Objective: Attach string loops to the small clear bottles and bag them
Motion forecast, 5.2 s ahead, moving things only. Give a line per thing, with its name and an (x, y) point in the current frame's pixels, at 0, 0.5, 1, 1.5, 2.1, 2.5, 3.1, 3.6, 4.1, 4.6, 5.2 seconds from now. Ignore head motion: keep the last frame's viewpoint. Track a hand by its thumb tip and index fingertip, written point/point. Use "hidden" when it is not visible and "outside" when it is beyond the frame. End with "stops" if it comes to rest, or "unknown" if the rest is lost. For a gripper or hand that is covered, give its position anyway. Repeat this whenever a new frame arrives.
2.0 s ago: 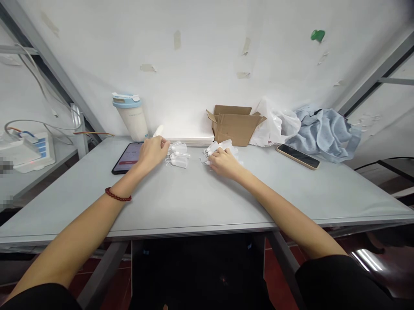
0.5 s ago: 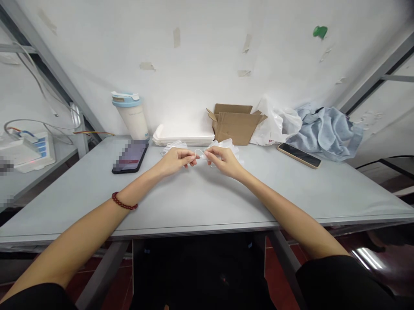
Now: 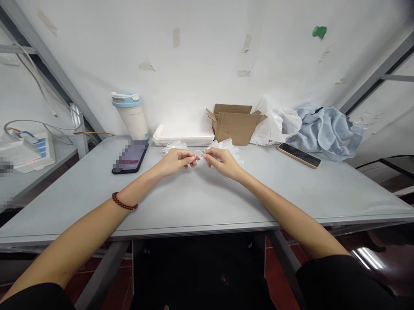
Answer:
small clear bottle with white cap: (206, 157) (205, 159) (204, 158) (204, 158) (203, 161) (204, 162) (195, 152) (179, 150) (178, 150) (179, 149) hidden
left hand: (199, 159)/(197, 164) (199, 162)/(197, 168) (198, 161)/(198, 164) (198, 160)/(198, 164) (200, 165)/(199, 171) (201, 167)/(200, 172) (184, 154)/(182, 159) (171, 154)/(168, 159) (169, 151)/(163, 158) (170, 147)/(168, 153) (196, 159)/(195, 162)
right hand: (204, 155)/(204, 162) (202, 158)/(201, 164) (202, 157)/(202, 162) (203, 156)/(204, 162) (202, 159)/(203, 164) (201, 161)/(202, 164) (208, 152)/(208, 147) (216, 159)/(213, 157) (217, 157)/(215, 155) (217, 164)/(215, 159) (208, 154)/(206, 154)

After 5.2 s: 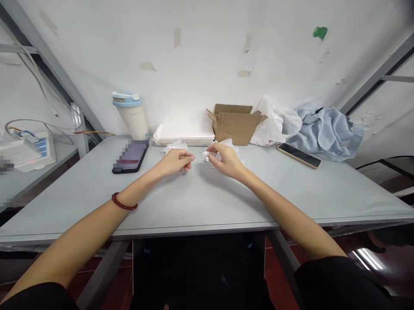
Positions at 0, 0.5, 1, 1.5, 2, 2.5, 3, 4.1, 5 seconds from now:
small clear bottle with white cap: (210, 155) (211, 152) (205, 157) (206, 157) (205, 158) (206, 159) (204, 162) (204, 158) (204, 162)
left hand: (196, 159)/(195, 162) (196, 158)/(195, 162) (197, 159)/(199, 161) (197, 159)/(198, 161) (197, 160)/(198, 162) (195, 161)/(197, 165) (196, 166)/(198, 171) (196, 160)/(196, 167) (199, 165)/(197, 173)
right hand: (209, 154)/(207, 154) (211, 152)/(209, 151) (205, 158)/(202, 158) (206, 158)/(203, 157) (205, 160)/(202, 159) (204, 160)/(202, 161) (204, 164)/(200, 164) (204, 160)/(201, 158) (203, 164)/(201, 165)

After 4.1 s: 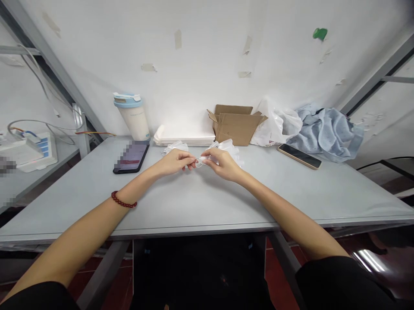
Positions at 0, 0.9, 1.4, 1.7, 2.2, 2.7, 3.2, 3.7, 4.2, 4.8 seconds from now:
small clear bottle with white cap: (204, 158) (204, 163) (204, 162) (201, 158) (203, 157) (208, 153) (204, 160) (207, 157) (194, 149) (180, 148)
left hand: (197, 160)/(196, 167) (200, 166)/(197, 173) (199, 164)/(196, 171) (193, 158)/(189, 165) (196, 160)/(192, 167) (191, 155)/(189, 161) (199, 162)/(195, 170) (195, 156)/(194, 165) (186, 149)/(182, 156) (173, 150)/(169, 155)
right hand: (204, 160)/(201, 159) (203, 165)/(201, 165) (202, 164)/(200, 163) (203, 160)/(201, 156) (206, 157)/(203, 160) (212, 152)/(209, 155) (206, 160)/(202, 162) (210, 156)/(206, 158) (208, 159)/(206, 154) (215, 159)/(206, 160)

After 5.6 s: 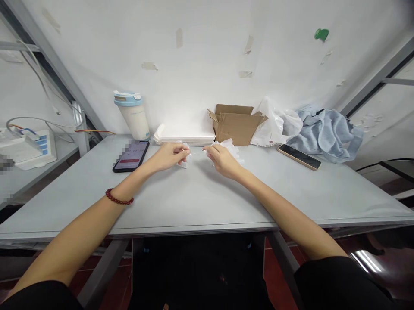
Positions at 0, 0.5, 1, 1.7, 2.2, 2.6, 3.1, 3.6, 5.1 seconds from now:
small clear bottle with white cap: (208, 152) (206, 155) (205, 157) (204, 160) (203, 161) (203, 161) (203, 161) (202, 163) (179, 142)
left hand: (191, 153)/(190, 156) (196, 160)/(196, 164) (196, 158)/(197, 161) (197, 160)/(197, 165) (198, 162)/(197, 166) (199, 162)/(198, 165) (197, 161)/(196, 164) (198, 165)/(196, 168) (171, 143)/(170, 146)
right hand: (209, 155)/(202, 151) (206, 156)/(201, 157) (205, 157)/(204, 163) (202, 161)/(202, 165) (202, 163)/(202, 167) (202, 162)/(201, 166) (202, 162)/(202, 165) (202, 164)/(200, 166) (214, 153)/(207, 150)

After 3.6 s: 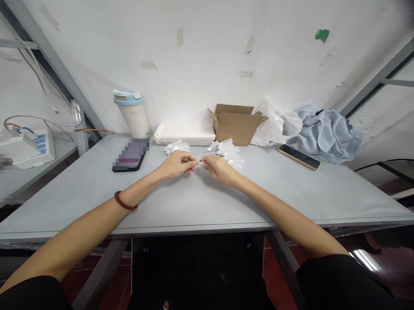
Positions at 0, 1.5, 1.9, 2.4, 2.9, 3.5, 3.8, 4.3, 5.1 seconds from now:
small clear bottle with white cap: (202, 163) (179, 141) (179, 141) (179, 141) hidden hidden hidden hidden hidden
small clear bottle with white cap: hidden hidden hidden hidden (211, 165) (201, 163) (201, 162) (202, 162) (203, 158)
left hand: (198, 165)/(196, 167) (171, 142)/(170, 145) (169, 141)/(169, 144) (164, 140)/(163, 136) (189, 150)/(190, 149) (202, 157)/(199, 162) (201, 158)/(198, 162) (194, 150)/(191, 155) (202, 157)/(197, 163)
right hand: (202, 164)/(201, 166) (214, 153)/(208, 150) (211, 153)/(207, 154) (211, 154)/(209, 157) (207, 151)/(205, 155) (201, 157)/(202, 162) (202, 159)/(202, 163) (198, 162)/(198, 161) (201, 157)/(203, 161)

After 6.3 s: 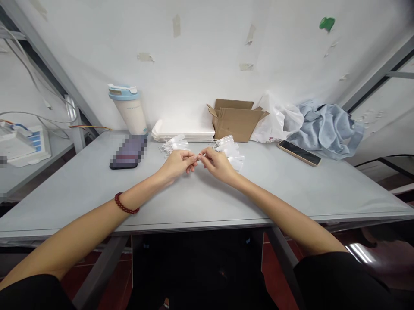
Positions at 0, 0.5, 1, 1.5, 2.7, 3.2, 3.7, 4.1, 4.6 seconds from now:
small clear bottle with white cap: (202, 158) (202, 155) (201, 157) (202, 158) (202, 157) (184, 154) (178, 167) (177, 166) (180, 165)
left hand: (200, 158)/(197, 165) (194, 147)/(193, 155) (197, 155)/(195, 158) (197, 155)/(194, 160) (197, 154)/(192, 160) (177, 149)/(171, 155) (168, 162)/(163, 166) (165, 168)/(158, 170) (177, 162)/(177, 160)
right hand: (200, 157)/(199, 159) (198, 158)/(198, 156) (199, 162)/(199, 159) (200, 162)/(199, 160) (198, 161)/(200, 160) (208, 155)/(205, 151) (217, 155)/(213, 154) (222, 153)/(218, 151) (227, 153)/(223, 151)

